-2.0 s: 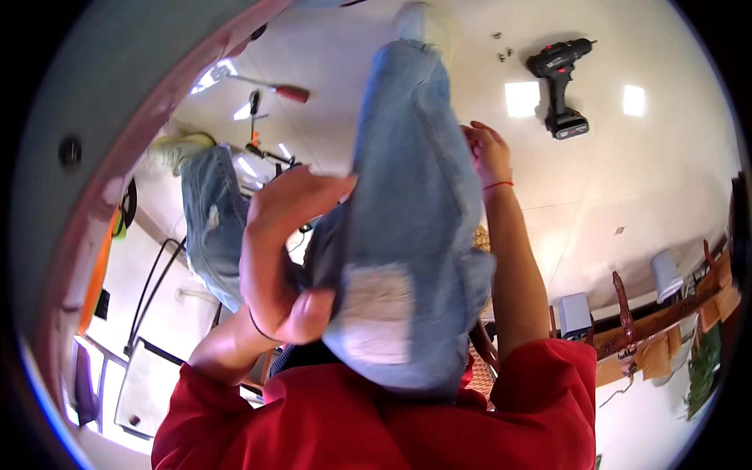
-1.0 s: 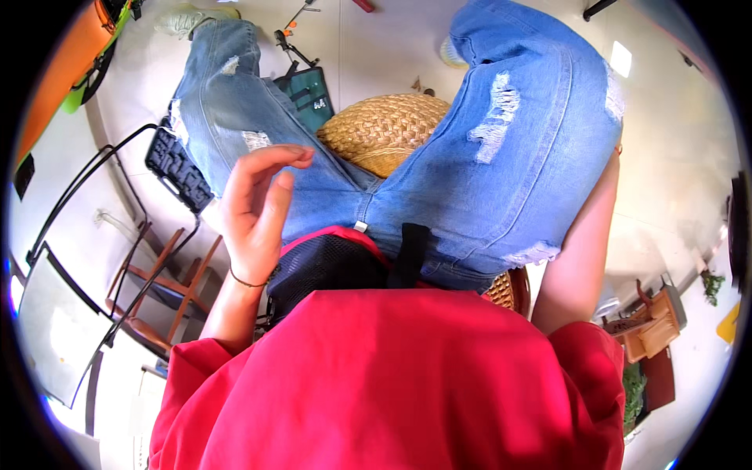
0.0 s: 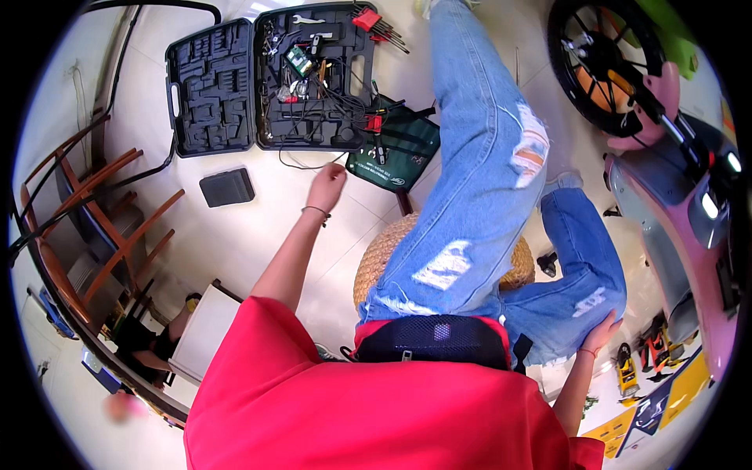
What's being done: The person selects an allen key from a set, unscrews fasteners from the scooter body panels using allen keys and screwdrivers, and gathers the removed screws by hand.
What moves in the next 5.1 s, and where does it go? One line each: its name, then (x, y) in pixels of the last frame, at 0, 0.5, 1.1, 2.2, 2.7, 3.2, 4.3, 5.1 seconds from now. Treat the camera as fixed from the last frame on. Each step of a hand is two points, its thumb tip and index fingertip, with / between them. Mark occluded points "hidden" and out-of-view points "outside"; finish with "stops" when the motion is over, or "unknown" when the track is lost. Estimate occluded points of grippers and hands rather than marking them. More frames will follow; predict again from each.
allen key set in red holder: (368, 20) (368, 20) (375, 24) (553, 366) (559, 447) (536, 439) (618, 312) (623, 306)
large black allen key: hidden hidden hidden hidden (565, 388) (577, 399) hidden (622, 216)
left hand: (342, 173)/(341, 171) (386, 167)/(381, 167) (394, 38)/(397, 54) (472, 341)/(493, 322) (530, 396)/(540, 362) (507, 423)/(521, 395) (627, 289)/(602, 314) (618, 301)/(614, 307)
right hand: (615, 311)/(622, 317) (617, 305)/(626, 318) (617, 308)/(628, 320) (567, 329)/(595, 308) (564, 384)/(575, 387) (591, 407)/(598, 401) (630, 265)/(626, 258) (618, 223)/(620, 221)

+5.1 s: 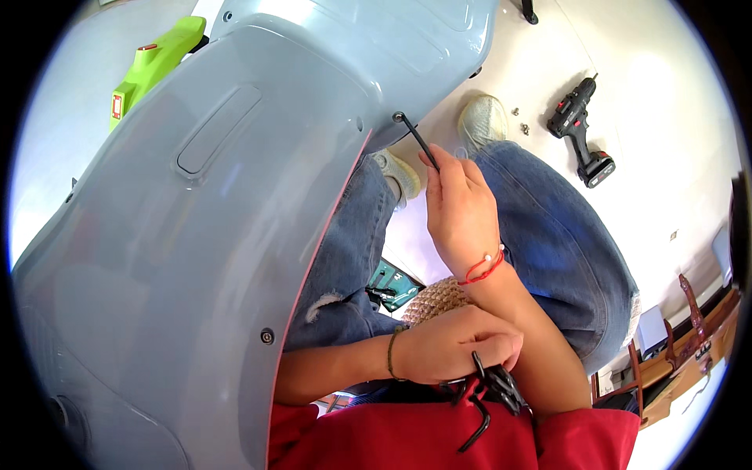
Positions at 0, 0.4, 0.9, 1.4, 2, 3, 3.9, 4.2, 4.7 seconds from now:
allen key set in red holder: (476, 388) (468, 365) (439, 343) (437, 331) (425, 308) (433, 279) (427, 272) (427, 271) (419, 268)
large black allen key: (423, 145) (420, 143) (408, 145) (403, 153) (420, 142) (533, 237) (526, 229) (521, 231) (498, 229)
left hand: (514, 351)/(493, 375) (497, 309)/(488, 349) (468, 283)/(468, 344) (449, 264)/(467, 326) (395, 239)/(437, 290) (417, 227)/(439, 254) (412, 225)/(433, 249) (414, 223)/(430, 248) (412, 218)/(424, 250)
right hand: (430, 174)/(437, 151) (432, 170)/(431, 148) (415, 175)/(422, 147) (387, 162)/(398, 141) (449, 177)/(442, 161) (590, 210)/(581, 208) (582, 203)/(569, 202) (577, 202)/(564, 201) (536, 215)/(529, 214)

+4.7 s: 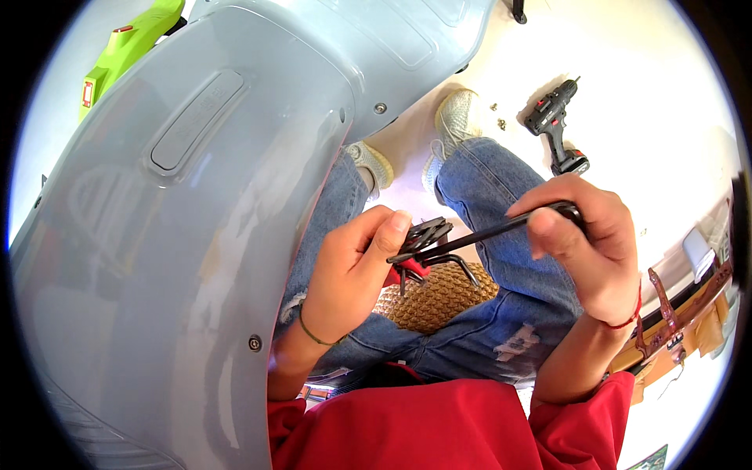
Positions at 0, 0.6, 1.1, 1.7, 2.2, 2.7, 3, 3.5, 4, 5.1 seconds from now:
allen key set in red holder: (408, 266) (407, 280) (413, 248) (428, 256) (430, 285) (402, 209) (406, 182) (402, 165) hidden (394, 175)
large black allen key: (493, 231) (432, 241) (454, 199) hidden hidden hidden hidden hidden hidden hidden
medium black allen key: hidden hidden hidden (452, 198) (517, 151) (495, 164) (436, 194) (375, 225) (402, 157) (389, 141)
left hand: (403, 216)/(411, 247) (390, 212)/(427, 236) (385, 205)/(414, 208) (403, 207)/(430, 219) (422, 245)/(428, 255) (387, 176)/(408, 197) (408, 163)/(404, 172) (409, 171)/(394, 170) (388, 159)/(381, 154) (386, 146)/(400, 148)
right hand: (532, 220)/(523, 217) (455, 237)/(450, 223) (449, 214)/(453, 211) (469, 181)/(465, 180) (578, 102)/(560, 98) (559, 119)/(517, 123) (387, 198)/(372, 197) (358, 240)/(365, 211) (395, 163)/(401, 156) (412, 160)/(405, 143)

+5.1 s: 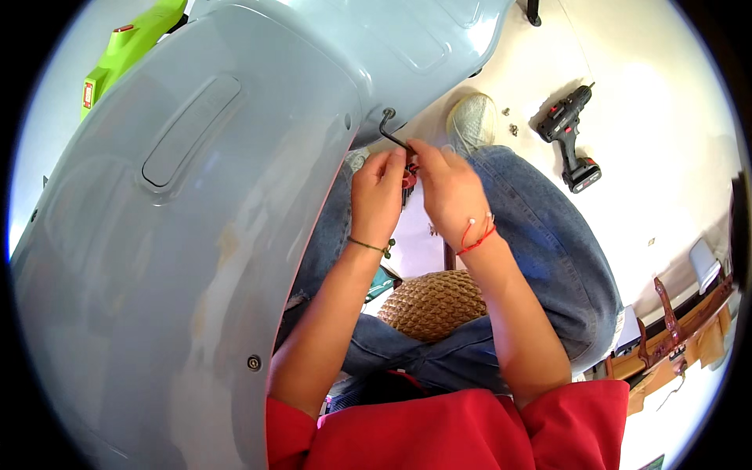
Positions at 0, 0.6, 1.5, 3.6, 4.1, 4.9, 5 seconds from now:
medium black allen key: (402, 143) (412, 137) (395, 112) (387, 111) (390, 116) stops
left hand: (399, 149)/(412, 152) (385, 126)/(405, 133) (386, 122)/(391, 134) (368, 135)/(393, 135) (370, 138)/(392, 140) (364, 155)/(373, 152) (371, 152)/(380, 151)
right hand: (425, 165)/(419, 146) (434, 137)/(429, 138) (410, 99)/(427, 95) (398, 120)/(417, 102) (402, 122)/(410, 102) (419, 120)/(420, 119) (419, 119)/(423, 118)

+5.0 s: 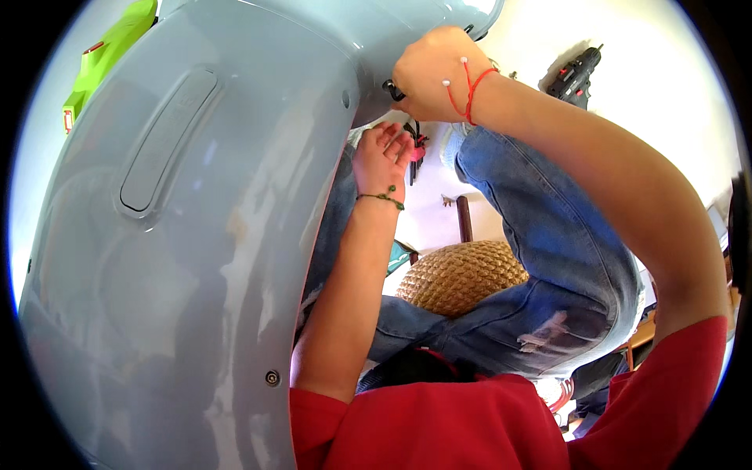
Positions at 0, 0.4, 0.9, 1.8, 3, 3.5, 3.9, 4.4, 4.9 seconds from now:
medium black allen key: (397, 93) (397, 92) (413, 42) (441, 110) (414, 112) (400, 119) (396, 102) (392, 94) (392, 92)
left hand: (376, 129)/(386, 126) (413, 111)/(389, 103) (405, 91)/(387, 106) (406, 121)/(396, 124) (403, 96)/(413, 108) (392, 91)/(412, 109) (366, 111)/(400, 117) (393, 128)/(414, 118) (410, 115)/(439, 102)
right hand: (425, 93)/(429, 91) (420, 93)/(423, 85) (407, 54)/(418, 29) (462, 77)/(436, 74) (402, 133)/(400, 130) (397, 129)/(396, 128) (394, 111)/(396, 115) (385, 100)/(406, 115) (387, 103)/(408, 105)

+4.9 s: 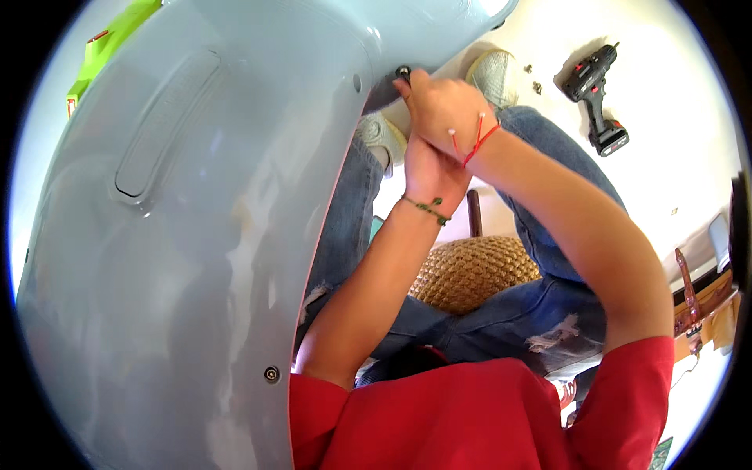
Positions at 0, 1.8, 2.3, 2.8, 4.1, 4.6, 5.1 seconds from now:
medium black allen key: (407, 78) (466, 4) (427, 183) (427, 118) (415, 85) (410, 88) (387, 125)
right hand: (401, 89)/(422, 92) (465, 12)/(452, 39) (432, 195)/(407, 199) (424, 127)/(421, 125) (408, 91)/(397, 93) (402, 87)/(386, 92) (403, 80)/(384, 86)

